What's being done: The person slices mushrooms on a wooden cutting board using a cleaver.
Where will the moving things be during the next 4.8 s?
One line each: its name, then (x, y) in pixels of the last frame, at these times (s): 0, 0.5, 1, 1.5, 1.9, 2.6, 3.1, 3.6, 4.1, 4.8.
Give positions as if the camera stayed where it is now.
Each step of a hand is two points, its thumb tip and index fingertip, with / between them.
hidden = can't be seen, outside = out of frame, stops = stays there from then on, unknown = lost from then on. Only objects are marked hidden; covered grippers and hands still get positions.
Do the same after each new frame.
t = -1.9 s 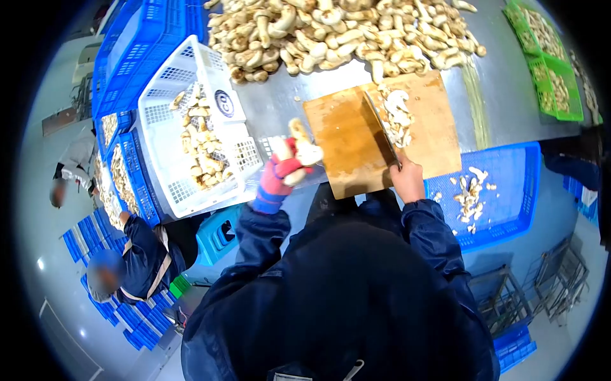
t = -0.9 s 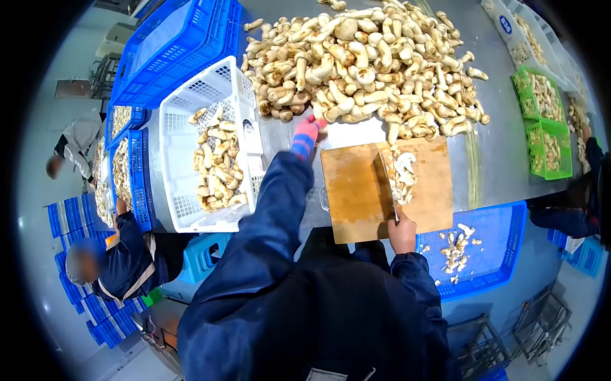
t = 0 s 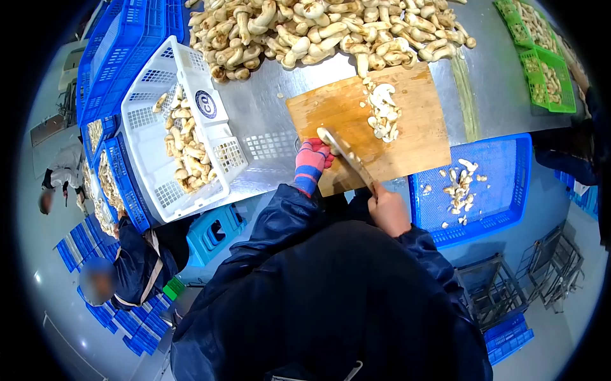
steel cleaver: (350, 160) (344, 166) (334, 129) (380, 126) (379, 129) (335, 153) (357, 156) (359, 170) (354, 123) (356, 133)
pale mushroom: hidden hidden hidden (291, 59) (304, 82) (328, 154) (340, 148) (338, 144) (341, 149) hidden
left hand: (330, 147)/(322, 143) (332, 150)/(330, 144) (332, 148)/(322, 142) (301, 79)/(292, 72) (306, 80)/(299, 76) (333, 157)/(329, 150) (337, 149)/(331, 148) (339, 163)/(339, 151) (335, 150)/(337, 148) (226, 73)/(213, 60)
right hand: (373, 198)/(375, 189) (369, 207)/(371, 198) (358, 163)/(358, 158) (390, 164)/(389, 154) (388, 165)/(388, 153) (363, 188)/(363, 179) (382, 192)/(381, 183) (384, 211)/(384, 199) (374, 161)/(373, 157) (375, 167)/(376, 157)

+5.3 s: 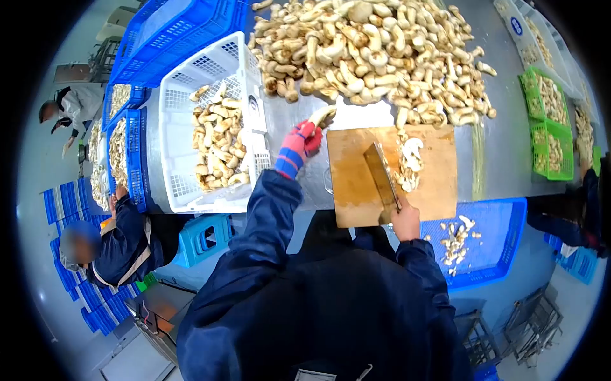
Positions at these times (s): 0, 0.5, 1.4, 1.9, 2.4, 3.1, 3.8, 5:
steel cleaver: (387, 175) (386, 184) (366, 190) (367, 208) (381, 163) (389, 172) (391, 173) (386, 195)
long curved mushroom: (321, 116) (358, 177) (355, 179) (355, 176) (358, 185) (351, 177) (204, 150) hidden
brown-capped mushroom: (291, 90) (291, 90) (291, 90) (291, 90) (291, 90) (291, 90) (291, 90) (359, 177)
left hand: (312, 125)/(314, 121) (350, 183)/(349, 180) (359, 190)/(355, 187) (356, 192)/(353, 187) (359, 187)/(354, 188) (347, 169)/(357, 166) (217, 151)/(202, 147) (354, 185)/(353, 175)
right hand: (395, 208)/(397, 200) (395, 221)/(394, 216) (382, 224)/(384, 217) (382, 246)/(388, 234) (390, 202)/(390, 203) (398, 206)/(400, 198) (398, 206)/(400, 194) (400, 232)/(399, 229)

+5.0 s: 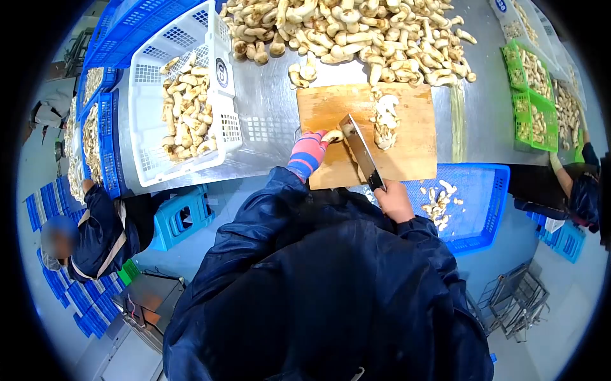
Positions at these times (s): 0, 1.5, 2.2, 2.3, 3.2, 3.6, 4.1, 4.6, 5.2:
steel cleaver: (361, 150) (344, 145) (338, 163) (337, 162) (342, 149) (351, 161) (351, 154) (354, 160) (350, 155)
brown-capped mushroom: (331, 136) (312, 149) (319, 136) (319, 134) (326, 146) (326, 131) stops
left hand: (326, 142)/(325, 132) (313, 153)/(308, 149) (316, 139)/(324, 139) (315, 136)/(323, 137) (334, 145)/(329, 144) (331, 138)/(339, 137) (335, 150)/(335, 147) (328, 151)/(330, 149) (338, 150)/(337, 146)
right hand: (377, 189)/(376, 187) (358, 179)/(358, 173) (362, 202)/(366, 193) (360, 206)/(365, 197) (363, 187)/(363, 180) (373, 202)/(378, 194) (375, 189)/(377, 183) (379, 198)/(382, 188) (377, 192)/(379, 186)

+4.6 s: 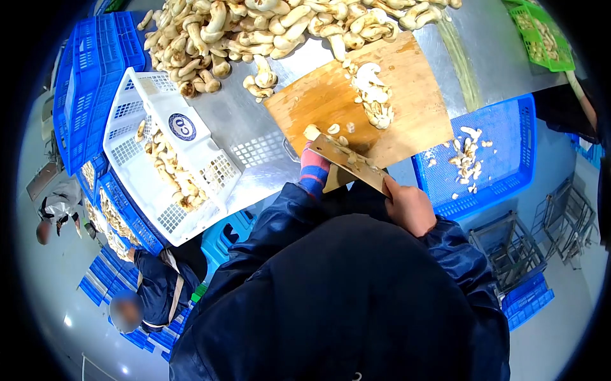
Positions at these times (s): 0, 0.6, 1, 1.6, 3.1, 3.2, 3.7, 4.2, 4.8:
steel cleaver: (349, 164) (344, 158) (313, 133) (333, 150) (348, 111) (349, 112) (348, 113) (353, 113) (330, 112)
brown-capped mushroom: (313, 133) (312, 134) hidden hidden (272, 163) (266, 172) hidden hidden hidden
pale thick mushroom: (264, 72) (264, 72) (264, 72) (264, 72) (264, 72) (264, 72) (264, 72) (317, 127) (321, 132)
left hand: (327, 146)/(328, 142) (333, 146)/(332, 141) (329, 145)/(328, 142) (329, 143)/(329, 137) (270, 179)/(272, 160) (257, 186)/(260, 167) (249, 94)/(232, 83) (305, 143)/(303, 121) (312, 148)/(308, 130)
right hand: (389, 198)/(390, 185) (386, 191)/(386, 183) (355, 160)/(355, 154) (375, 175)/(374, 169) (375, 148)/(373, 138) (375, 149)/(374, 138) (372, 151)/(371, 139) (376, 153)/(375, 145) (357, 154)/(358, 154)

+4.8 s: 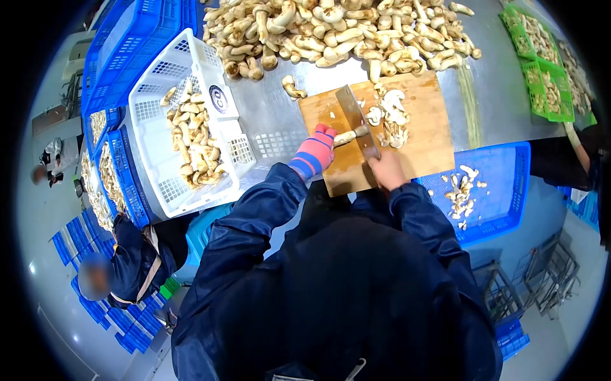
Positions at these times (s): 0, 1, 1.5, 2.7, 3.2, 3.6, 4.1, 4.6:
steel cleaver: (357, 121) (354, 160) (349, 143) (372, 121) (369, 123) (364, 127) (354, 130) (356, 136)
pale thick mushroom: (343, 139) (338, 153) hidden (286, 136) hidden hidden hidden hidden
small curved mushroom: (292, 88) (292, 88) (292, 88) (292, 88) (294, 86) (314, 113) (332, 141) (342, 144)
left hand: (333, 150)/(333, 134) (350, 150)/(347, 145) (344, 150)/(341, 148) (277, 151)/(287, 131) (297, 81)/(282, 75) (313, 119)/(303, 109) (333, 150)/(322, 140) (345, 157)/(337, 144)
right hand: (373, 162)/(373, 163) (385, 196)/(387, 186) (378, 178)/(381, 171) (390, 155)/(389, 147) (387, 157)/(387, 148) (380, 164)/(379, 159) (368, 171)/(367, 169) (373, 174)/(373, 167)

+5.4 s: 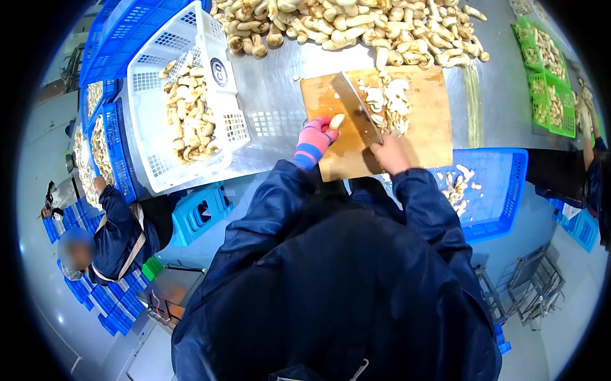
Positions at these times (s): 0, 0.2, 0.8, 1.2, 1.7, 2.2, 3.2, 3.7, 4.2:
steel cleaver: (357, 108) (353, 128) (344, 144) (354, 153) (335, 124) (367, 118) (366, 119) (355, 132) (354, 133)
pale mushroom: hidden hidden hidden hidden hidden hidden (310, 91) (338, 126) (323, 129)
left hand: (334, 133)/(334, 125) (337, 136)/(336, 132) (341, 136)/(339, 131) (347, 137)/(340, 135) (339, 137)/(337, 133) (339, 132)/(324, 131) (309, 101)/(300, 90) (333, 132)/(329, 125) (330, 139)/(319, 130)
right hand: (374, 148)/(375, 147) (374, 163)/(374, 159) (376, 181)/(379, 169) (379, 195)/(383, 181) (366, 159)/(368, 157) (384, 152)/(385, 146) (384, 155)/(384, 145) (373, 168)/(374, 167) (369, 172)/(368, 167)

